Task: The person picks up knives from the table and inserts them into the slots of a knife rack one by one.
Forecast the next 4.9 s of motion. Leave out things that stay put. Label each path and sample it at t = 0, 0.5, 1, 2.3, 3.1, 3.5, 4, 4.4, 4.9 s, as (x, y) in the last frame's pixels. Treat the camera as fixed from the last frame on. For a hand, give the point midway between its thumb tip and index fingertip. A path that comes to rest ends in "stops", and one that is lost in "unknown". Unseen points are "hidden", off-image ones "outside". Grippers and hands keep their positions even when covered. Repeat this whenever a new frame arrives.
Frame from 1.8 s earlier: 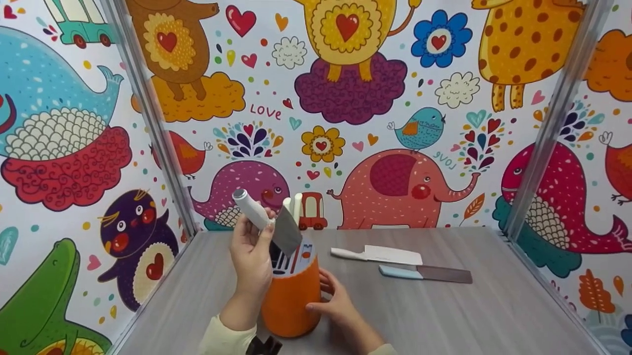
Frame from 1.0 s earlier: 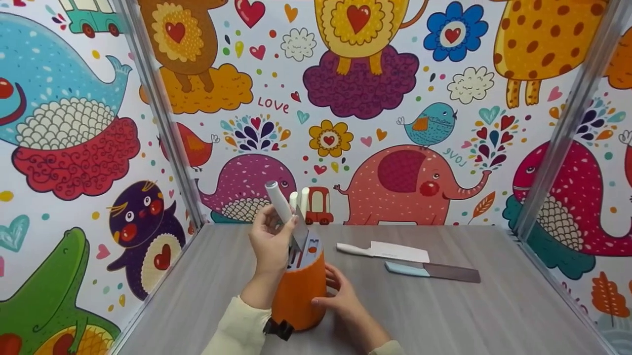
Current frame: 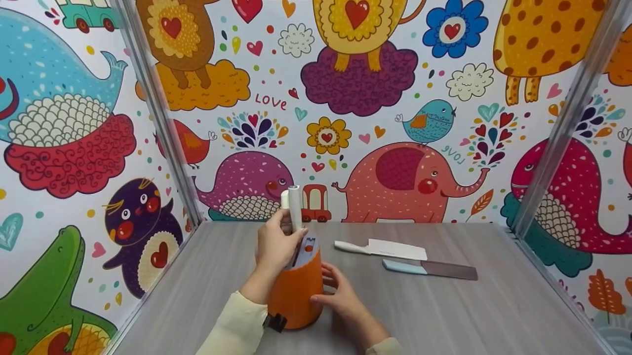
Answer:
blue-handled knife: (429, 268) (429, 268) (429, 268) (429, 268) (429, 268) (429, 268) (419, 277) (411, 286) (391, 267)
left hand: (301, 223) (306, 226) (304, 226) (274, 263) stops
right hand: (314, 279) (314, 282) (314, 281) (313, 280) (375, 271) (399, 270) (398, 283) (385, 284) (382, 264)

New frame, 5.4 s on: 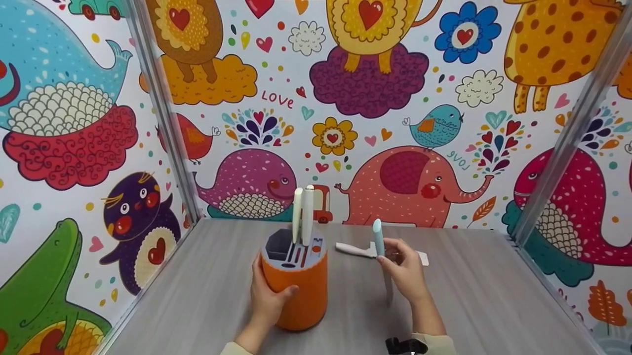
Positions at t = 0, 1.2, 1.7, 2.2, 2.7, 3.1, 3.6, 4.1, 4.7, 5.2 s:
blue-handled knife: (384, 262) (325, 280) (295, 281) (286, 278) (287, 273) (281, 289) (269, 249) (275, 222) (286, 228) (291, 240)
left hand: (280, 266) (297, 273) (302, 272) (294, 268) (291, 269) (278, 261) (256, 227) (267, 199) (287, 212) (292, 222)
right hand: (378, 253) (317, 273) (292, 289) (324, 268) (335, 265) (326, 267) (317, 270) stops

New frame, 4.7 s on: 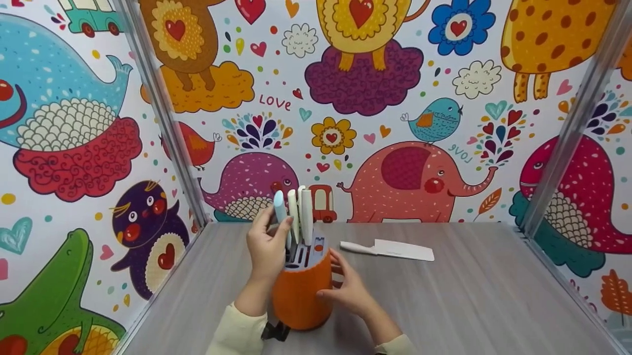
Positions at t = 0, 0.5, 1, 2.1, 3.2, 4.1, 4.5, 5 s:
blue-handled knife: (285, 229) (292, 242) (291, 244) (279, 242) stops
all-white cleaver: (389, 248) (389, 248) (389, 248) (389, 248) (387, 249) (393, 271) (386, 261) (385, 262)
left hand: (286, 213) (292, 223) (278, 231) (286, 267) stops
right hand: (321, 270) (321, 270) (322, 269) (321, 270) (366, 264) (369, 273) (379, 256) (383, 250)

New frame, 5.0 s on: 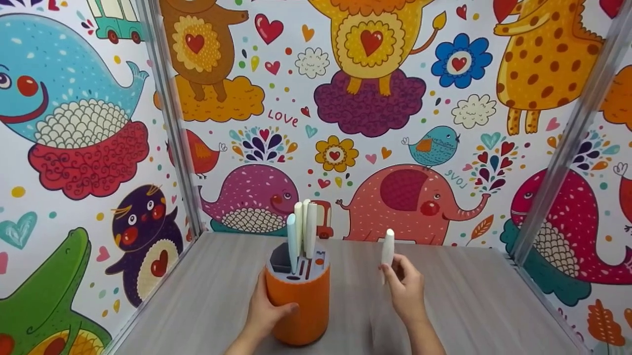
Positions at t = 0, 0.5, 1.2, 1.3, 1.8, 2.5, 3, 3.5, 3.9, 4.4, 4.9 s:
all-white cleaver: (384, 278) (361, 284) (321, 310) (318, 314) (313, 312) (303, 295) (288, 262) (295, 235) (301, 225) (305, 228) (304, 239)
left hand: (283, 279) (261, 267) (299, 284) (303, 285) (314, 292) (297, 269) (275, 232) (288, 213) (292, 200) (299, 204) (299, 218)
right hand: (382, 267) (357, 273) (312, 301) (308, 305) (304, 306) (340, 285) (320, 299) stops

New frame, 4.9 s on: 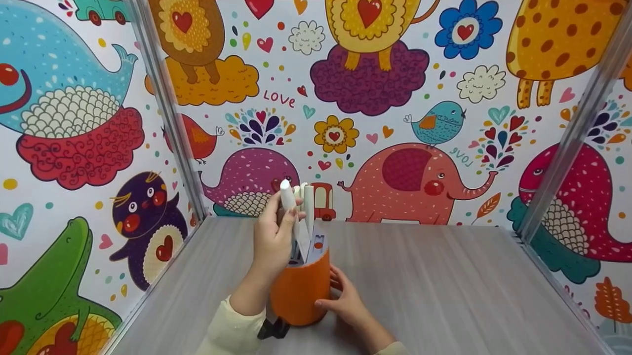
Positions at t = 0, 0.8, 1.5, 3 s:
left hand: (294, 204) (302, 215) (308, 226) (307, 228)

